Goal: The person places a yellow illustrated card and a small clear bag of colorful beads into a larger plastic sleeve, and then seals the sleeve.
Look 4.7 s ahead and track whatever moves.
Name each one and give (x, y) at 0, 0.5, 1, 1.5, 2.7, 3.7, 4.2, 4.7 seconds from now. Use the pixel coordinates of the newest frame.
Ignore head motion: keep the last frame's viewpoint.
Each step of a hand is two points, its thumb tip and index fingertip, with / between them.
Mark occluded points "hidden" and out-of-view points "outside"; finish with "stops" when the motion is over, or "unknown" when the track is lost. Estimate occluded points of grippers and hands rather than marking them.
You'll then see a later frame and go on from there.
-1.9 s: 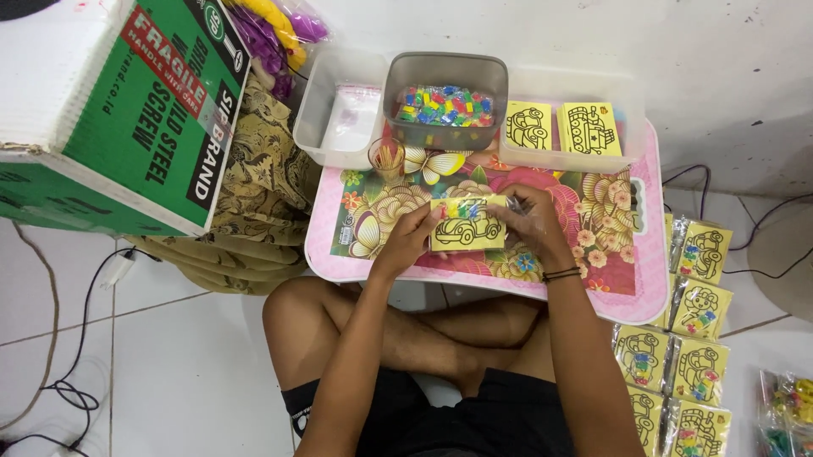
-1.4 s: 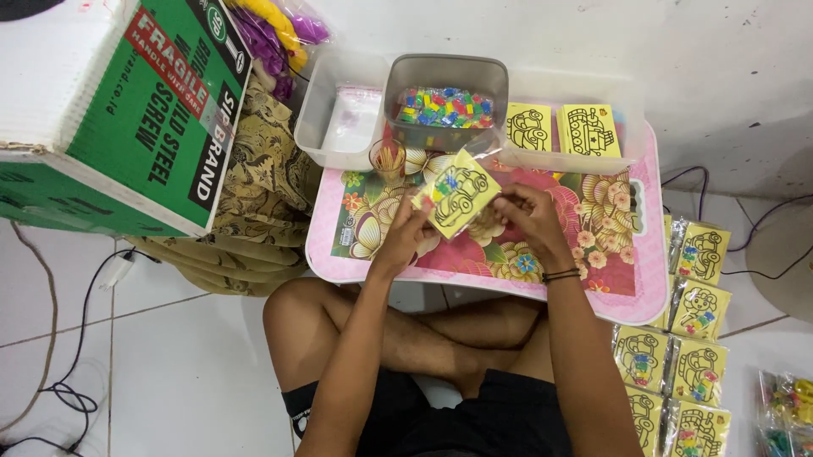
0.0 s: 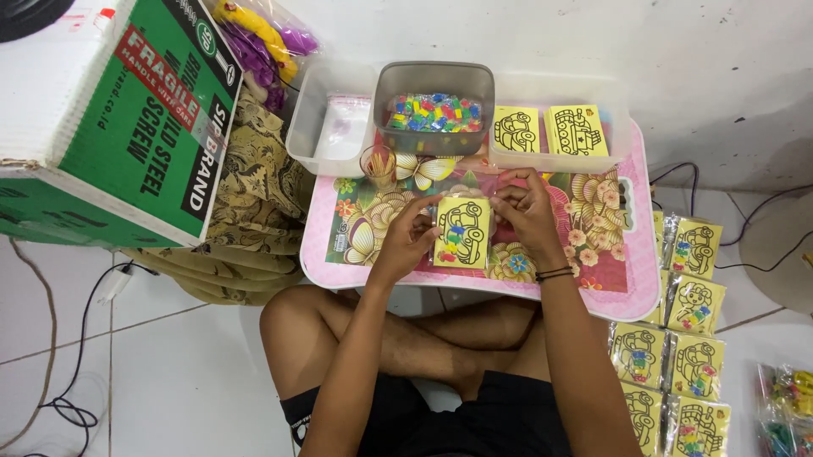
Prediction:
clear sleeve packed with yellow car card and beads: (462, 230) (463, 231) (465, 232) (472, 230) (464, 219) (465, 218) (481, 212) (579, 272)
left hand: (437, 233)/(439, 202) (439, 232)/(437, 200) (434, 223)/(435, 207) (434, 206)/(436, 208) (438, 202)/(438, 190) (440, 209)/(442, 187) (439, 208)/(444, 194) (450, 217)/(458, 211)
right hand: (492, 199)/(504, 178) (490, 202)/(490, 191) (492, 203)/(490, 201) (494, 191)/(491, 196) (491, 206)/(490, 187) (477, 216)/(474, 200) (494, 208)/(492, 194) (615, 277)/(611, 259)

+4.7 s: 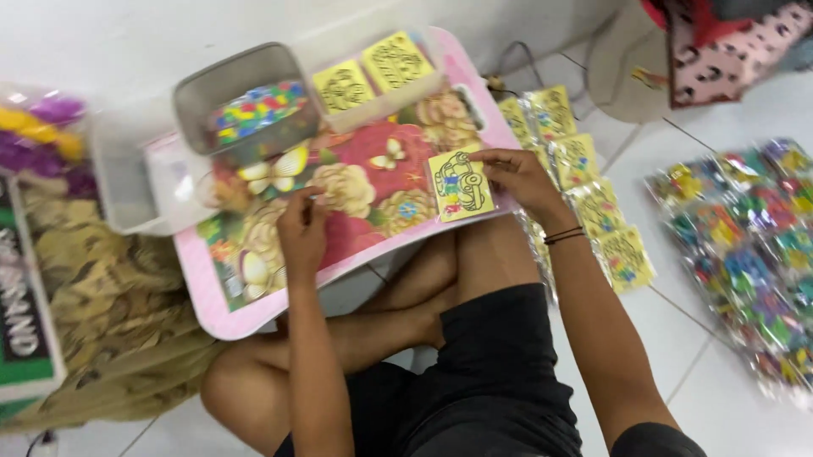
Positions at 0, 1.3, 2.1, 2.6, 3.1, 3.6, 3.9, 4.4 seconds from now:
clear sleeve packed with yellow car card and beads: (461, 184) (586, 273) (582, 261) (571, 264) (568, 262) (572, 261) (571, 262) (586, 280)
left hand: (319, 201)/(324, 192) (331, 199)/(338, 197) (334, 198)/(342, 195) stops
right hand: (486, 171)/(476, 158) (683, 205)/(676, 196) (582, 256)/(601, 247) (558, 274)/(581, 254) (566, 281)/(583, 255) (570, 274)/(586, 258) (568, 273)/(586, 257) (619, 270)/(626, 249)

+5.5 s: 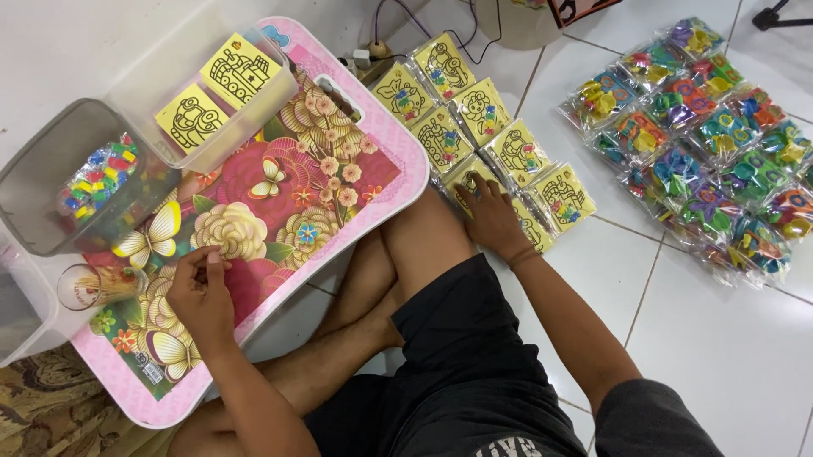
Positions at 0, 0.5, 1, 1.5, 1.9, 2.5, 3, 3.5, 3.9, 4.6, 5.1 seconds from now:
clear plastic sleeve: hidden hidden hidden hidden hidden (41, 269) (26, 284) (26, 262) (230, 274) (222, 288) (220, 283)
left hand: (213, 254)/(220, 249) (212, 254)/(219, 251) (209, 253)/(217, 248) (211, 263)/(214, 254) (212, 266)/(206, 251) (206, 262)/(209, 264) (212, 265)/(214, 275) (198, 262)/(201, 246) (198, 261)/(209, 257) (197, 261)/(195, 263) (192, 258)/(194, 261)
right hand: (467, 218)/(458, 188) (462, 204)/(460, 178) (493, 166)/(492, 131) (309, 108)/(280, 54) (23, 268)/outside (67, 258)/(61, 263) (45, 268)/(44, 271) (73, 243)/(60, 239) (272, 262)/(250, 267) (209, 239)/(203, 232) (207, 238)/(204, 230)

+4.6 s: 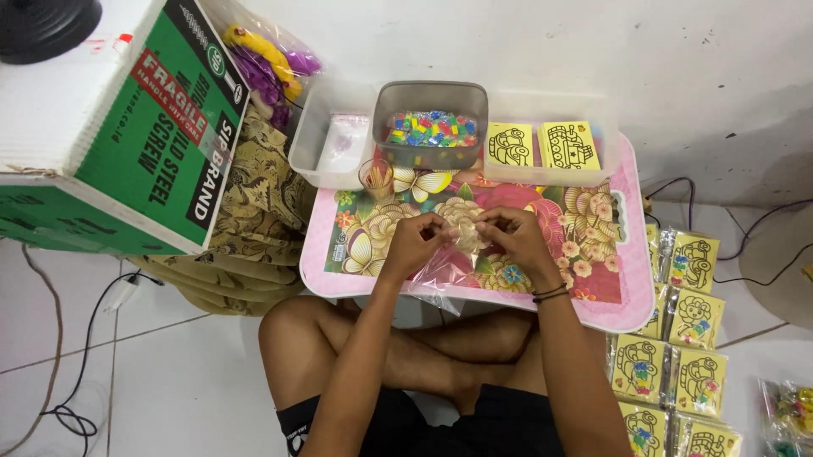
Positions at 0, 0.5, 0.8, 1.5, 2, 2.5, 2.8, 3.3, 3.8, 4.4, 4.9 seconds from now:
clear plastic sleeve: (446, 264) (447, 260) (454, 256) (460, 223) (465, 226) (466, 226) (466, 226) (469, 224) (470, 227) (484, 220) (485, 221)
left hand: (455, 236)/(449, 234) (451, 229)/(447, 231) (445, 228)/(455, 228) (435, 222)/(436, 221) (439, 226)/(436, 222) (436, 226)/(437, 226) (434, 226)/(432, 224) (441, 225)/(445, 227) stops
right hand: (477, 231)/(474, 223) (475, 229)/(476, 222) (488, 215)/(485, 226) (508, 209)/(499, 215) (507, 211)/(502, 217) (497, 218)/(502, 207) (497, 221)/(498, 212) (495, 218)/(481, 239) (522, 202)/(506, 225) (552, 154)/(583, 143) (548, 161)/(575, 153)

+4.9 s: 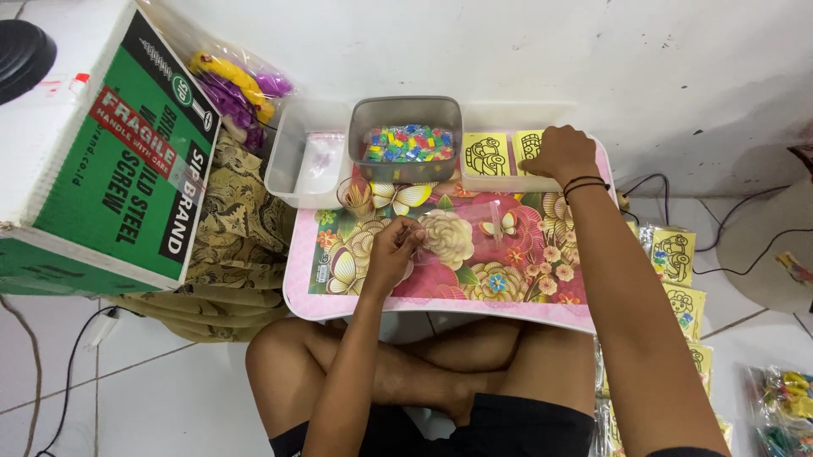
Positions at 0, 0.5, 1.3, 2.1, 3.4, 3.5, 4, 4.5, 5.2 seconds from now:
clear plastic sleeve: (467, 228) (465, 231) (462, 228) (466, 230) (463, 229) (462, 229) (471, 236) (469, 234) (459, 246)
yellow card with tank drawing: (533, 150) (524, 147) (534, 211) (541, 211) (511, 218) (501, 218) (475, 229) (463, 230) (435, 243)
right hand: (526, 164)/(552, 155) (521, 162)/(538, 154) (560, 235)/(558, 205) (565, 221)/(582, 212) (541, 229)/(553, 216) (531, 229)/(541, 216) (499, 236)/(512, 223) (506, 231)/(507, 218) (477, 255)/(473, 241)

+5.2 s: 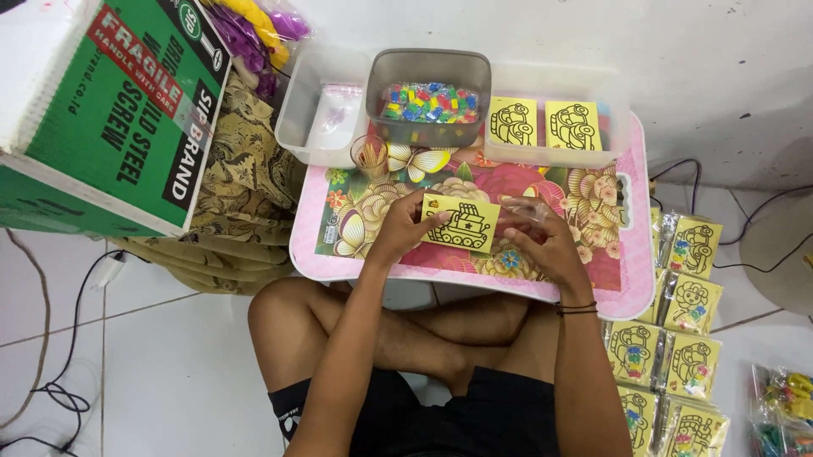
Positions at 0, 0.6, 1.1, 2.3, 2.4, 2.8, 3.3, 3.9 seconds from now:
clear plastic sleeve: (478, 225) (485, 215) (478, 210) (446, 209) (445, 210) (456, 210) (465, 210) (470, 210)
yellow card with tank drawing: (460, 222) (464, 214) (457, 210) (440, 210) (439, 211) (448, 211) stops
thin wooden stick: hidden hidden hidden hidden hidden (376, 156) (399, 161) (575, 204)
left hand: (447, 215)/(446, 204) (440, 212)/(447, 199) (434, 206)/(439, 194) (431, 204)/(434, 199) (432, 202)/(432, 202) (428, 205)/(425, 171) (428, 202)/(433, 189) (425, 205)/(428, 186)
right hand: (497, 236)/(493, 220) (536, 208)/(522, 218) (576, 197)/(556, 206) (393, 167)/(388, 163) (393, 165)/(388, 163) (392, 160)/(386, 160) (415, 172)/(400, 168) (578, 201)/(581, 193)

